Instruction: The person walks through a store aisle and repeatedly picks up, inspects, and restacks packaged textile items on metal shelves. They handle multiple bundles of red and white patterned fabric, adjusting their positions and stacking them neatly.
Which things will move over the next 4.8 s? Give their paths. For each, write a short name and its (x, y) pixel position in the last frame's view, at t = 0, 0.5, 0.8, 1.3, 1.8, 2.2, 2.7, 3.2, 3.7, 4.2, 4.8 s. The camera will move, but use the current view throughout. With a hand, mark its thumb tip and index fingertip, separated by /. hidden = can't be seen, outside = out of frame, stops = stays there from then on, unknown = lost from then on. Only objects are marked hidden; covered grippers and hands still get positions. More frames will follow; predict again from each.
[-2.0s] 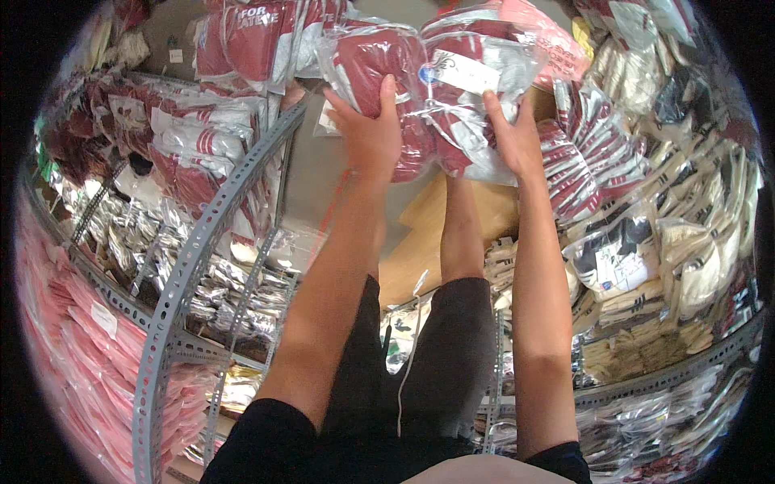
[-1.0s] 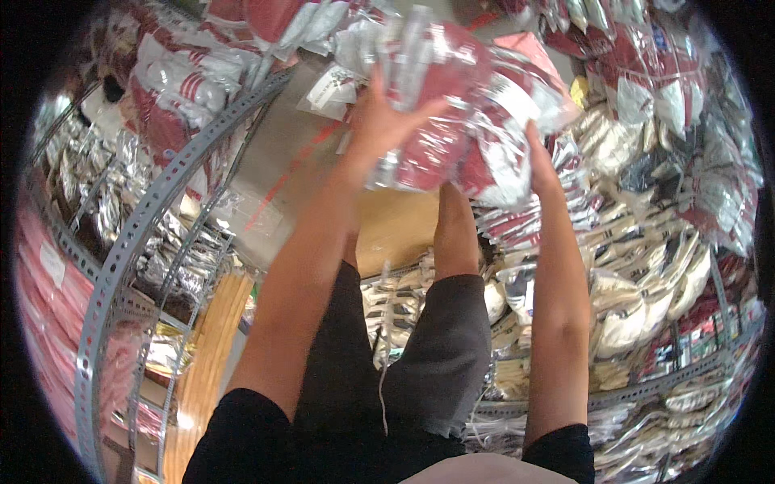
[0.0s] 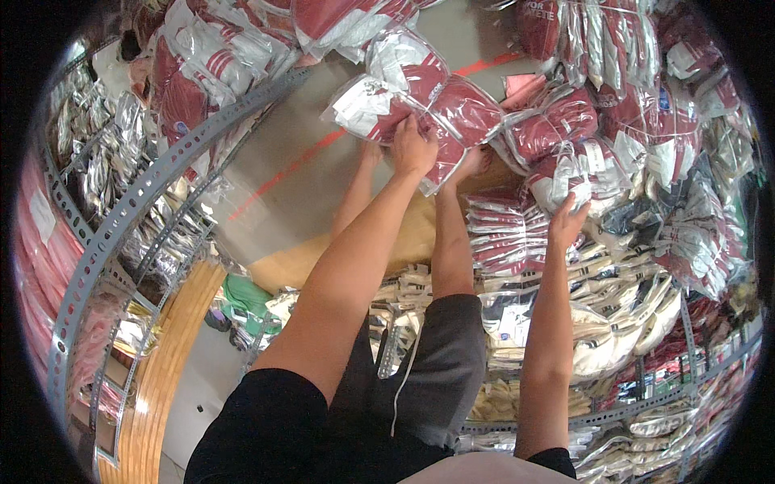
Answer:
maroon and white zigzag sock bundle: (418, 106) (419, 101) (417, 111) (377, 161) (259, 258) (281, 313) (309, 321) (251, 322) (153, 300) (117, 264) (91, 209)
left hand: (431, 130)/(413, 117) (458, 107)/(436, 108) (435, 112)/(428, 118) (361, 167)/(362, 166) (248, 272)/(253, 273) (275, 324)/(277, 321) (306, 327)/(320, 323) (252, 323)/(262, 323) (159, 308)/(165, 308) (119, 269)/(123, 266) (92, 212)/(97, 211)
right hand: (571, 193)/(590, 203) (554, 219)/(577, 230) (543, 227)/(567, 229) (532, 295)/(554, 287) (523, 314)/(530, 295) (554, 255)/(560, 234) (292, 308)/(306, 289) (168, 313)/(168, 302) (141, 333)/(140, 322) (115, 318)/(114, 310) (89, 224)/(93, 217)

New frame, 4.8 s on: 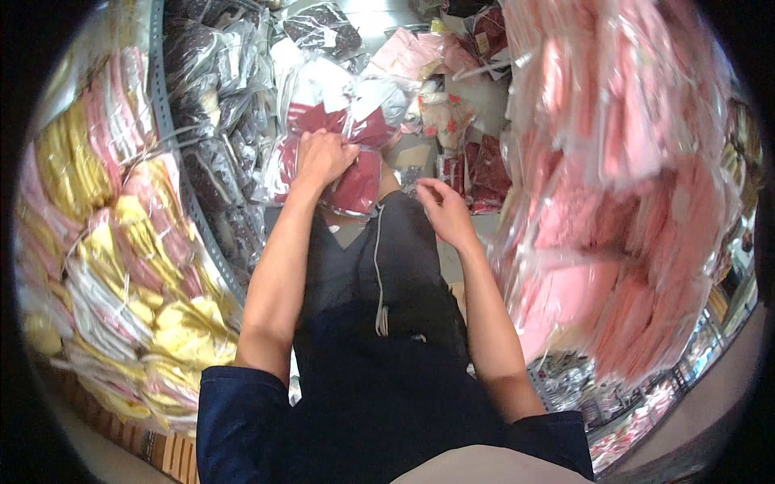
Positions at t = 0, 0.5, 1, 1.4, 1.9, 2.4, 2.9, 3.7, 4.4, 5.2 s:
maroon and white zigzag sock bundle: (333, 136) (368, 99) (360, 88) (362, 84) (367, 90) (374, 90) (371, 94) (436, 112) (482, 111) (482, 111)
small cream and red patterned packet: (446, 115) (446, 114) (438, 128) (405, 145) (410, 141) stops
dark red sock bundle: (475, 172) (475, 172) (475, 172) (475, 172) (477, 181) (472, 178) (474, 187) (479, 189) stops
left hand: (353, 148)/(342, 151) (369, 111)/(363, 115) (360, 104)/(356, 105) (359, 104)/(354, 105) (363, 108)/(357, 109) (371, 106)/(366, 106) (367, 108)/(362, 109) (444, 130)/(440, 130) (400, 156)/(401, 149) (318, 128)/(315, 128)
right hand: (421, 188)/(421, 181) (445, 122)/(452, 129) (444, 121)/(455, 118) (395, 141)/(400, 131) (494, 179)/(500, 168) (473, 167)/(503, 155) (476, 189)/(488, 186) (461, 157)/(438, 151) (477, 144)/(470, 157) (416, 186)/(417, 190)

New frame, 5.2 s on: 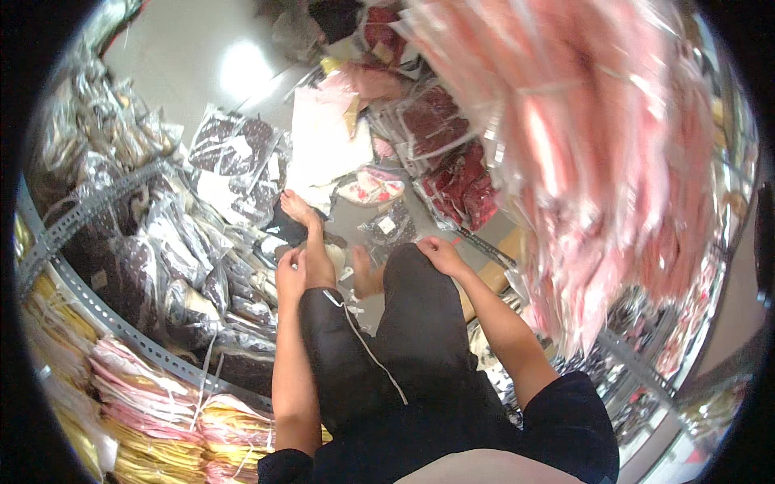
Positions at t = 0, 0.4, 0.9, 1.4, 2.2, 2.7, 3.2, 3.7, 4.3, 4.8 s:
left hand: (302, 253)/(297, 252) (278, 286)/(275, 285) (306, 315)/(318, 320) (367, 259)/(359, 255) (464, 307)/(445, 299) (506, 281)/(491, 276) (571, 255)/(559, 251) (559, 268)/(546, 271) (597, 229)/(588, 230) (598, 249)/(589, 253)
right hand: (418, 244)/(420, 242) (459, 304)/(457, 301) (486, 342)/(484, 343) (478, 348)/(469, 342) (503, 355)/(494, 353) (520, 341)/(511, 340) (559, 316)/(551, 315) (582, 278)/(576, 278) (600, 255)/(593, 257) (592, 232)/(588, 236)

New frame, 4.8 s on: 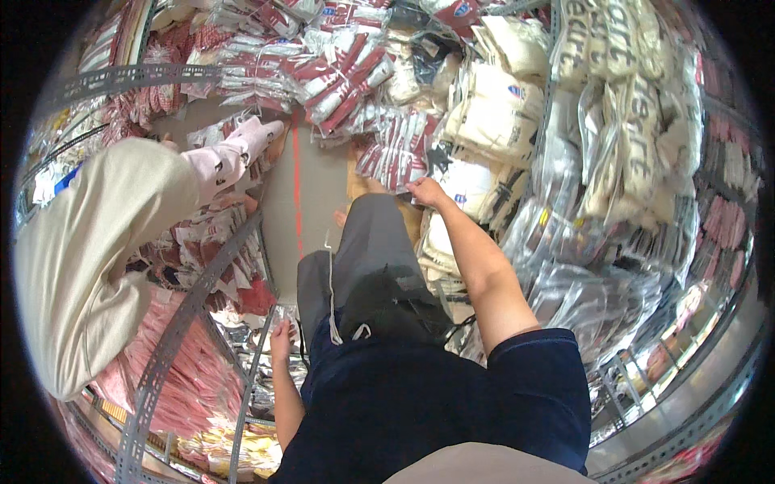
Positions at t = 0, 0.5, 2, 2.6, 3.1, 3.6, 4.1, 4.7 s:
maroon and white striped sock bundle: (341, 79) (341, 79) (355, 102) (347, 95) (354, 98) (348, 98) (349, 103) (342, 116)
left hand: (285, 320)/(290, 323) (284, 326)/(292, 330) (351, 125)/(330, 124) (345, 103)/(346, 85) (342, 82)/(328, 63) (332, 106)/(319, 118) (345, 133)/(336, 135) (356, 153)/(349, 160)
right hand: (404, 186)/(411, 193) (374, 84)/(385, 90) (386, 130)/(402, 129) (364, 111)/(378, 106) (377, 113)/(395, 111) (382, 113)/(396, 108) (318, 126)/(316, 97) (360, 114)/(372, 84)

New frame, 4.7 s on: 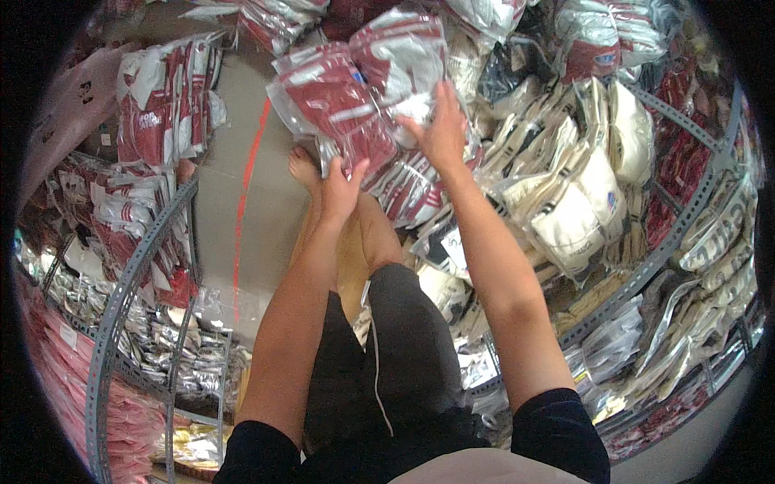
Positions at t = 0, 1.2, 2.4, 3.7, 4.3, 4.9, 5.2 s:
maroon and white striped sock bundle: (363, 94) (375, 132) (338, 124) (247, 320) (279, 364) (312, 358) (306, 372)
left hand: (365, 164)/(348, 165) (349, 174)/(304, 136) (383, 174)/(370, 160) (267, 334)/(263, 329) (300, 370)/(309, 365) (327, 363)/(332, 360) (317, 377)/(323, 371)
right hand: (404, 113)/(447, 78) (460, 79)/(466, 81) (408, 91)/(427, 83) (460, 272)/(465, 261) (400, 244)/(406, 232) (227, 331)/(232, 316) (222, 355)/(227, 333)

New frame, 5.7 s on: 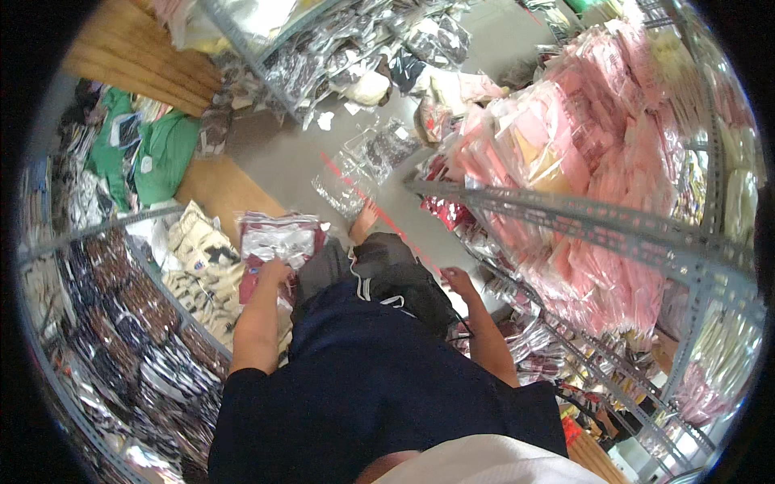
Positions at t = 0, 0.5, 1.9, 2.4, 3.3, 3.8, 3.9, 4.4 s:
maroon and white striped sock bundle: (279, 252) (321, 121) (495, 7) (489, 36) (468, 63) stops
red, black and white sock bundle: hidden hidden (534, 108) (534, 108) (534, 108) (534, 105) (536, 102) (511, 61)
left hand: (291, 269)/(282, 267) (321, 138)/(315, 134) (492, 12)/(486, 10) (483, 39)/(480, 39) (461, 57)/(458, 54) stops
right hand: (442, 272)/(444, 273) (402, 163)/(403, 165) (520, 55)/(518, 62) (495, 72)/(491, 79) (500, 97)/(504, 113) (529, 125)/(521, 125) (530, 123)/(526, 122) (497, 71)/(495, 75)

